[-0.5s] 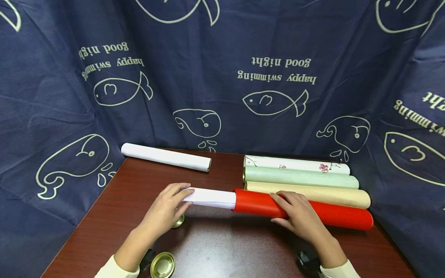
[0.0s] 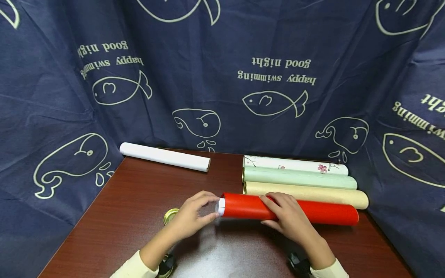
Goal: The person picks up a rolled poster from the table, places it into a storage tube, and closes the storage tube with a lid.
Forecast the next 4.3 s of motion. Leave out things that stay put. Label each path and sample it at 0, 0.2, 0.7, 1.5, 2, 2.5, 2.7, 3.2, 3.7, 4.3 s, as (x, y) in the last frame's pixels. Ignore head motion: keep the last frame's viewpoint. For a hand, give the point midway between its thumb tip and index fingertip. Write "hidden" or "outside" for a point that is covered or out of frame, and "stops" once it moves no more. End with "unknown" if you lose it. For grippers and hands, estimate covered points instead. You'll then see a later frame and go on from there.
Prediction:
red storage tube: (290, 210) (289, 210) (289, 209) (289, 210) (286, 212) (285, 213) (285, 213) (288, 213) (289, 209) (312, 209)
gold metal lid: (172, 217) (172, 217) (174, 218) (179, 214) (207, 206) (218, 210) (219, 210) (221, 209) (225, 203) (245, 201)
left hand: (223, 209) (224, 209) (192, 209) (189, 215) (212, 207) (223, 209) (225, 210) (229, 208) (230, 202) (189, 220)
right hand: (264, 210) (264, 210) (267, 209) (265, 211) (262, 213) (261, 214) (261, 215) (262, 213) (266, 208) (283, 205)

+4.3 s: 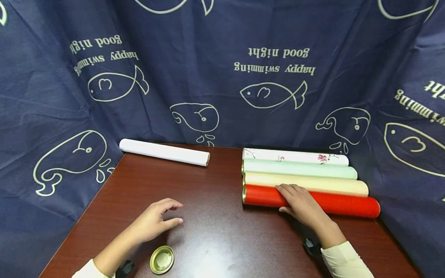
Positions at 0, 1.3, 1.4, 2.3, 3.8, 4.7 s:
red storage tube: (311, 202) (306, 188) stops
gold metal lid: (244, 195) (244, 184) stops
rolled white poster: (165, 152) (165, 152) (165, 152) (166, 155) (149, 190) (149, 190)
white floral storage tube: (296, 157) (296, 157) (296, 157) (283, 137) (227, 142) (222, 135)
left hand: (188, 215) (178, 190) (181, 182) (188, 162) (176, 195) (179, 196)
right hand: (283, 198) (282, 185) (284, 181) (282, 146) (229, 149) (227, 141)

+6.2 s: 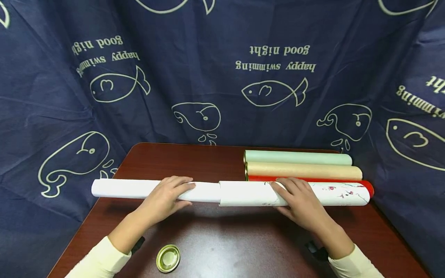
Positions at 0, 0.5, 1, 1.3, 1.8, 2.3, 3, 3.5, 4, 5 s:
rolled white poster: (163, 190) (182, 194) (202, 197) (215, 199) (218, 194) (214, 201) hidden hidden hidden hidden
white floral storage tube: (294, 194) (300, 199) (299, 202) (294, 202) (302, 201) (292, 203) (290, 205) (286, 206) (282, 209) (286, 211)
gold metal lid: (168, 258) (168, 258) (168, 258) (168, 258) (168, 258) (168, 258) (168, 258) (169, 256) (186, 231) (217, 210)
left hand: (198, 195) (208, 197) (199, 199) (213, 201) (185, 195) (219, 204) (197, 224) (181, 258) (196, 233) (223, 210)
right hand: (277, 196) (281, 200) (280, 203) (276, 204) (284, 202) (276, 205) (276, 206) (273, 206) (270, 211) (272, 213)

